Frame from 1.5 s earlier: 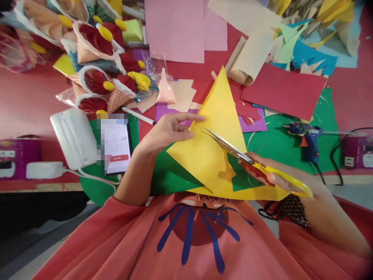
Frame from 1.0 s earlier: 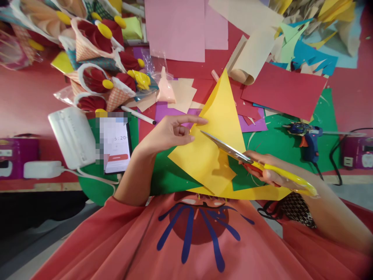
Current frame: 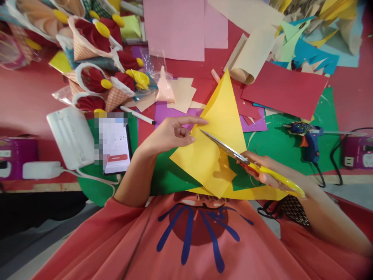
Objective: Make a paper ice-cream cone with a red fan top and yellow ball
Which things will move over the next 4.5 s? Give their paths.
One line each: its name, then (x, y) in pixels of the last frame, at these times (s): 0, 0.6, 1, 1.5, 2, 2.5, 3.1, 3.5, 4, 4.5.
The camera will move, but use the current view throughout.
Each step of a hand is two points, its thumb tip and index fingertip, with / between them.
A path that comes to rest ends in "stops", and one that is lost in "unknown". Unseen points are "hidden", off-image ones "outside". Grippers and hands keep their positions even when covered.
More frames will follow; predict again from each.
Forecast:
scissors with red and yellow handles: (247, 161) (244, 162) (247, 161) (265, 132) (259, 124) stops
yellow paper square: (223, 118) (225, 118) (225, 118) (221, 114) (221, 114) (221, 114) (221, 114) (221, 102) (216, 110) (223, 91)
yellow rectangular paper offcut: (201, 163) (202, 164) (201, 165) (199, 163) (184, 158) (191, 145) (237, 15) (243, 18) stops
left hand: (196, 140)/(207, 125) (198, 142)/(209, 127) (194, 139)/(206, 124) (188, 134)/(202, 120) (183, 132)/(183, 118) (172, 100)/(175, 94) (178, 104)/(182, 98) (184, 105)/(193, 103) (190, 112)/(194, 100) (182, 115)/(183, 107)
right hand: (256, 179)/(237, 167) (248, 176)/(235, 167) (251, 178)/(238, 164) (258, 136)/(264, 125) (218, 162)/(215, 152) (202, 137)/(218, 140) (213, 83)/(221, 53) (221, 132)/(223, 99) (232, 118)/(219, 106) (262, 96)/(242, 90)

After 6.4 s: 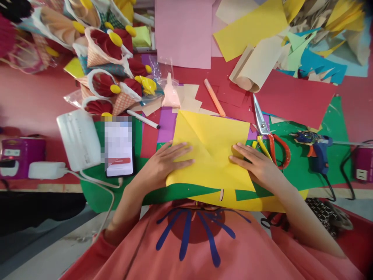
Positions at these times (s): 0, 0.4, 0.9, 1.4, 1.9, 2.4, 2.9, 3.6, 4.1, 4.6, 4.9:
yellow paper square: (210, 150) (210, 145) (208, 140) (211, 139) stops
left hand: (176, 167)/(194, 163) (185, 165)/(191, 160) (186, 143)/(183, 127) (207, 152)/(211, 136) (205, 149)/(211, 131) (204, 146)/(209, 135) (206, 150)/(212, 134) (207, 149)/(213, 131) (207, 149)/(213, 129) stops
right hand: (247, 162)/(228, 160) (249, 162)/(251, 141) (216, 163)/(211, 145) (215, 158)/(211, 139) (217, 150)/(213, 131) (214, 156)/(210, 138) (214, 156)/(214, 134) (214, 154)/(214, 133) stops

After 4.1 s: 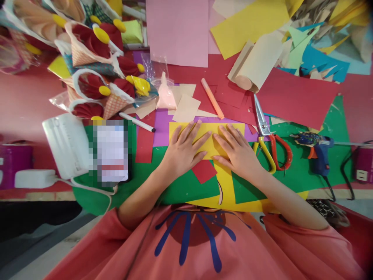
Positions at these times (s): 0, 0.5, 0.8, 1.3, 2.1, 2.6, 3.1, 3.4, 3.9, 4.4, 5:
yellow paper square: (210, 141) (210, 140) (210, 140) (210, 140) (211, 139) (211, 139) (206, 138) (210, 138) (208, 139) (208, 139) (203, 131)
left hand: (206, 151)/(211, 131) (208, 153)/(210, 130) (207, 152)/(210, 130) (207, 153)/(209, 130) (208, 154)/(209, 130) (208, 154)/(212, 140) (210, 177)/(212, 156) (192, 173)/(194, 153) (173, 168)/(177, 152) (175, 159)/(175, 148) (194, 142)/(201, 137)
right hand: (212, 157)/(213, 135) (213, 156)/(214, 133) (213, 156)/(214, 133) (212, 156)/(214, 132) (220, 167)/(208, 157) (232, 169)/(224, 161) (213, 181)/(211, 168) (220, 182)/(220, 171) (237, 182)/(239, 178) (236, 163)/(233, 155) (246, 160)/(250, 145)

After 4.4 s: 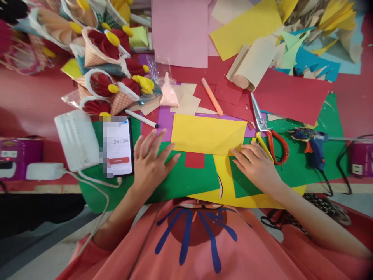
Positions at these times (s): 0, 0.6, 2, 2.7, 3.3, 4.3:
yellow paper square: (208, 135) (204, 127) (216, 115) (214, 125) (205, 139) (208, 142)
orange pen: (212, 96) (212, 96) (212, 96) (212, 96) (212, 96) (209, 88)
left hand: (177, 154)/(177, 143) (195, 137)/(202, 133) (206, 138)/(200, 107) (200, 131)/(203, 116) (191, 133)/(194, 130) (215, 158)/(220, 137)
right hand: (235, 158)/(233, 150) (244, 155)/(248, 140) (225, 125)/(230, 129) (227, 132)/(233, 141) (231, 145)/(241, 155) (217, 107)/(213, 101)

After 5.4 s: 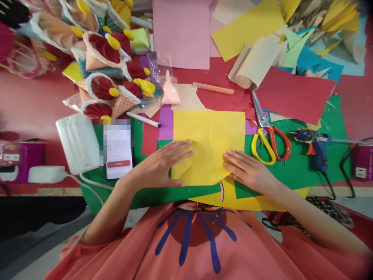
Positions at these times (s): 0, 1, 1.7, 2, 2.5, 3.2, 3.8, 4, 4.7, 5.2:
yellow paper square: (209, 146) (209, 142) stops
left hand: (185, 181)/(194, 152) (179, 154)/(175, 160) (213, 167)/(218, 146) (213, 165)/(217, 144) (214, 160)/(217, 141) (213, 153)/(213, 131) (213, 152)/(212, 130) (208, 149)/(208, 128) stops
right hand: (229, 172)/(221, 166) (242, 157)/(234, 154) (235, 138)/(239, 128) (221, 150)/(215, 137) (219, 145)/(215, 132) (219, 143)/(215, 131) (219, 143)/(215, 130) (219, 143)/(214, 130) (217, 165)/(209, 157) (249, 167)/(243, 159)

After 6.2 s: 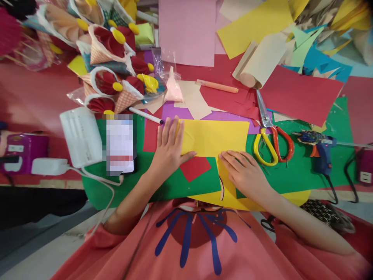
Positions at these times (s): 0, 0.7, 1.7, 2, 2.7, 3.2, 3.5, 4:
yellow paper square: (211, 138) (211, 138) (209, 138) (210, 138) (211, 139) (211, 138) (211, 136) (209, 128)
left hand: (197, 152)/(183, 120) (175, 152)/(154, 123) (190, 163)/(195, 144) (209, 174)/(216, 155) (209, 173)/(216, 155) (208, 170)/(216, 155) (209, 167)/(215, 152) (208, 161)/(214, 145)
right hand: (229, 166)/(219, 156) (245, 169)/(235, 158) (243, 170)/(234, 158) (256, 164)/(249, 153) (315, 155)/(305, 151) (286, 155)/(286, 154) (257, 142)/(257, 142) (246, 145)/(253, 138)

